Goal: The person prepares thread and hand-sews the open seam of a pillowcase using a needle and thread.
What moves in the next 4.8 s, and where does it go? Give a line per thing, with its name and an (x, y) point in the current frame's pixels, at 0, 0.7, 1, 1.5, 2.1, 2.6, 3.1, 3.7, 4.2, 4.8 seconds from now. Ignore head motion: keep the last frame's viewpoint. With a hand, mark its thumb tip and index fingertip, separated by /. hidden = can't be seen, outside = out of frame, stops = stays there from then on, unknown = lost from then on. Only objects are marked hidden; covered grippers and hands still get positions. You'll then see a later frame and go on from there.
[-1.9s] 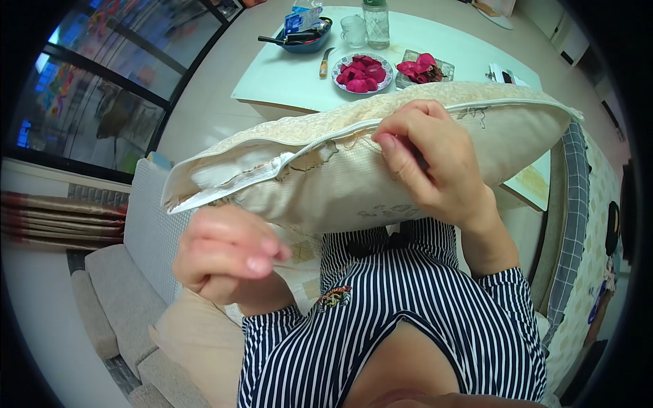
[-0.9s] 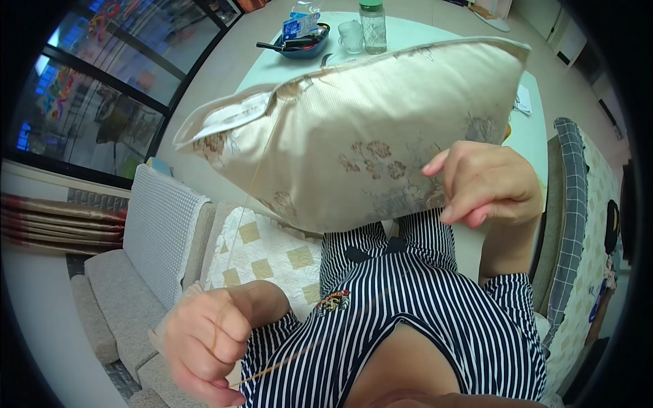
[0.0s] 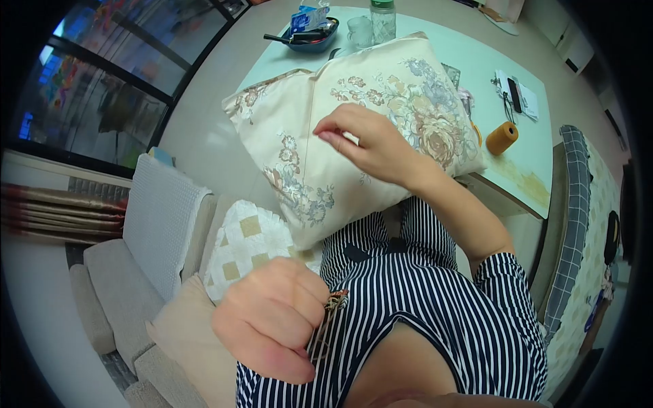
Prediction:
cream floral pillow: (352, 143) (352, 143) (352, 143) (359, 133) (368, 135) (368, 168) (382, 281) (366, 331) (351, 294) (356, 268)
sewing needle with orange thread: (314, 138) (369, 266) (369, 214) (350, 188) (353, 172) (361, 294) (407, 295) (439, 289) (426, 286) (426, 252)
left hand: (308, 363)/(310, 364) (319, 350)/(308, 347) (335, 362)/(351, 347) (343, 261)/(366, 242) (344, 103)/(330, 105) (376, 215)/(366, 209) (374, 307)/(379, 306) (255, 283)/(238, 283) (278, 256)/(262, 250) (273, 228)/(282, 204)
right hand: (327, 140)/(322, 132) (400, 232)/(389, 237) (387, 157)/(381, 157) (358, 193)/(356, 193) (359, 194)/(359, 196) (378, 297)/(373, 293) (427, 290)/(429, 285) (471, 262)/(482, 267) (442, 282)/(444, 286) (445, 250)/(448, 249)

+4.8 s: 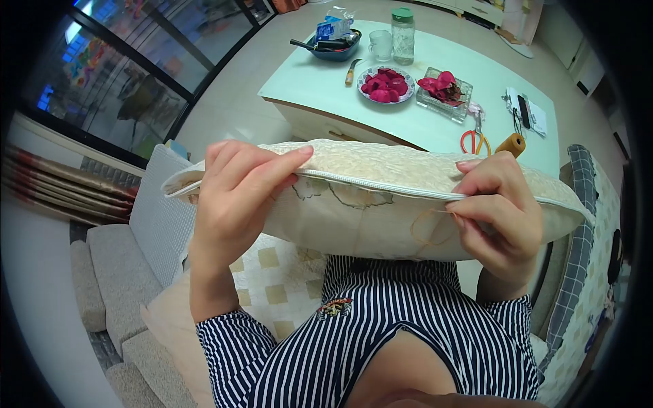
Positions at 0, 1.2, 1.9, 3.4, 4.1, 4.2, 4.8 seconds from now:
cream floral pillow: (372, 200) (386, 194) (370, 193) (368, 188) (368, 196) stops
sewing needle with orange thread: (437, 212) (417, 239) (374, 185) (372, 167) (378, 175) (378, 176) (367, 172)
left hand: (293, 181)/(306, 152) (344, 164)/(337, 155) (335, 162)/(332, 152) (343, 170)/(331, 159) (330, 173)/(331, 163) (332, 178)/(332, 171) (329, 178)/(326, 165)
right hand: (454, 214)/(458, 205) (412, 238)/(420, 233) (390, 201)/(388, 188) (391, 191)/(382, 168) (400, 170)/(387, 161) (399, 172)/(387, 165) (380, 165)/(375, 158)

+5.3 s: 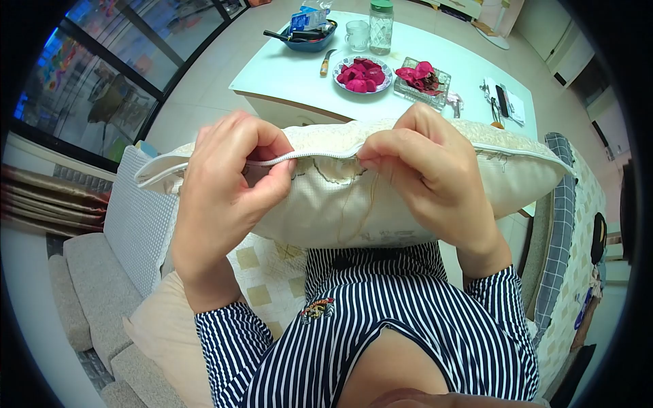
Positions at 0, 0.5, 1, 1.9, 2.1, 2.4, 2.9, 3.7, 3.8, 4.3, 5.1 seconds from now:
cream floral pillow: (353, 184) (350, 191) (349, 193) (354, 195) (355, 195) (354, 194) (347, 196) (340, 191) (339, 192) (333, 193) (341, 192)
sewing needle with orange thread: (359, 161) (353, 175) (347, 179) (350, 174) (348, 174) (347, 174) (350, 176) (342, 166) (343, 165) (335, 169) (339, 163)
left hand: (286, 166)/(276, 156) (310, 173)/(297, 163) (308, 177)/(306, 167) (309, 175)/(312, 171) (310, 174)/(312, 168) (310, 171)/(306, 160) (309, 185)/(305, 173) (279, 164)/(269, 155) (281, 163)/(268, 156) (291, 163)/(279, 160) (281, 162)/(269, 153)
right hand: (382, 159)/(370, 150) (378, 190)/(370, 174) (369, 183)/(361, 169) (372, 171)/(352, 161) (362, 175)/(352, 162) (352, 175)/(357, 157) (370, 174)/(360, 157) (370, 173)/(351, 157) (370, 174)/(352, 157) (358, 183)/(346, 161) (367, 158)/(346, 148)

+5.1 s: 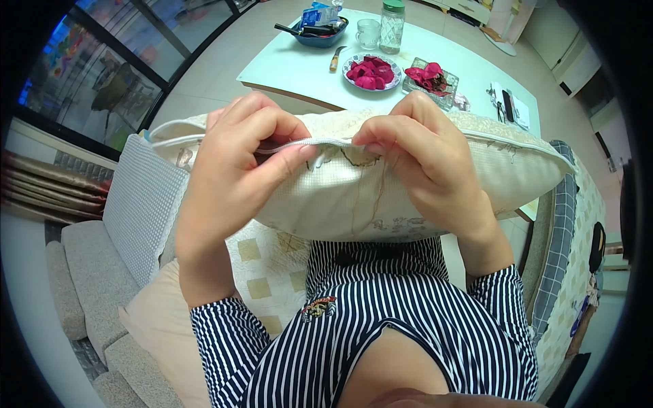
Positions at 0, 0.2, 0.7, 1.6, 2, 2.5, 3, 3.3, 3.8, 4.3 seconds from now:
cream floral pillow: (359, 177) (365, 178) (370, 180) (372, 180) (376, 179) (372, 190) (376, 179) (382, 175) (401, 178) (404, 177)
sewing needle with orange thread: (357, 149) (361, 148) (365, 152) (365, 151) (379, 150) (370, 153) (424, 192) (434, 209) (444, 200) (424, 189)
left hand: (300, 143)/(287, 135) (306, 155)/(301, 149) (317, 151)/(319, 151) (328, 151)/(328, 150) (334, 145)/(332, 140) (354, 150)/(347, 142) (341, 138)/(334, 131) (326, 133)/(322, 125) (376, 187)/(398, 149) (372, 170)/(395, 155)
right hand: (385, 146)/(366, 133) (388, 142)/(370, 132) (386, 148)/(376, 137) (385, 147)/(378, 138) (386, 147)/(394, 138) (372, 160)/(374, 134) (430, 201)/(436, 202) (438, 220)/(455, 212) (457, 206)/(479, 194) (440, 204)/(459, 192)

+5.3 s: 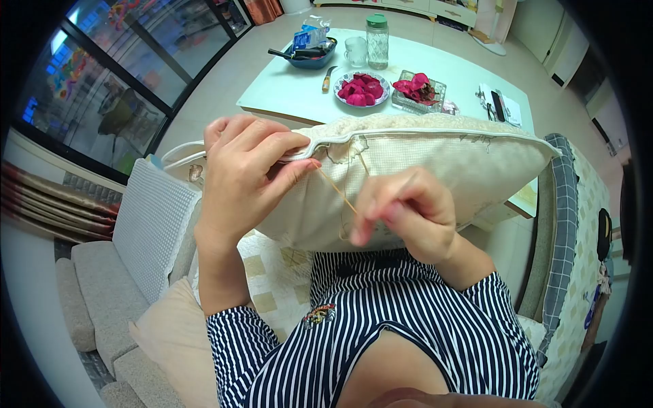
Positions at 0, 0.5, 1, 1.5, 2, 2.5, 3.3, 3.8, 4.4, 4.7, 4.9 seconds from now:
cream floral pillow: (357, 178) (354, 183) (358, 186) (357, 177) (365, 165) (365, 162) (331, 215) (305, 228) (327, 216) (333, 207) (332, 205)
sewing needle with orange thread: (345, 200) (377, 168) (338, 130) (287, 286) (283, 310) (301, 238) (433, 175) (393, 173) (387, 140) (380, 130) (376, 126)
left hand: (309, 160)/(303, 140) (294, 145)/(289, 137) (291, 162)/(288, 151) (275, 129)/(272, 123) (272, 102)/(270, 99) (281, 127)/(280, 119) (261, 272)/(234, 253) (223, 268)/(211, 252) (288, 228)/(269, 194) (293, 220)/(277, 193) (290, 214)/(275, 192)
right hand: (383, 210)/(368, 209) (403, 221)/(390, 207) (314, 165)/(317, 151) (309, 358)/(303, 353) (323, 391)/(321, 388) (331, 246)/(317, 231) (369, 228)/(373, 207) (344, 234)/(341, 216) (345, 207)/(346, 191) (342, 197)/(349, 180) (340, 192)/(346, 175)

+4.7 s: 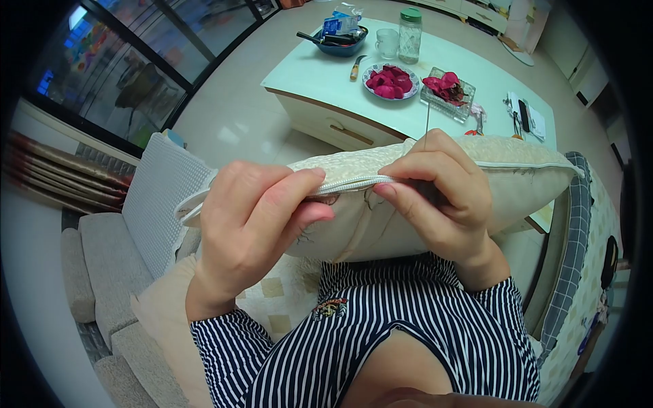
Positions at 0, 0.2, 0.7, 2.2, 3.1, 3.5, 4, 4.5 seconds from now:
cream floral pillow: (369, 199) (368, 197) (383, 192) (374, 189) (383, 197) (380, 196) (373, 193) (371, 192)
sewing needle with orange thread: (426, 124) (423, 119) (398, 148) (364, 177) (366, 175) (359, 172) (355, 170) (350, 177)
left hand: (323, 209)/(311, 178) (321, 201)/(309, 176) (335, 176)/(332, 159) (338, 181)/(329, 167) (335, 181)/(340, 175) (331, 181)/(331, 171) (312, 181)/(300, 169) (317, 183)/(309, 171)
right hand: (379, 189)/(389, 173) (377, 184)/(387, 167) (404, 153)/(395, 133) (380, 195)/(375, 167) (397, 171)/(380, 161) (379, 170)/(370, 161) (389, 183)/(368, 165) (363, 178)/(367, 169)

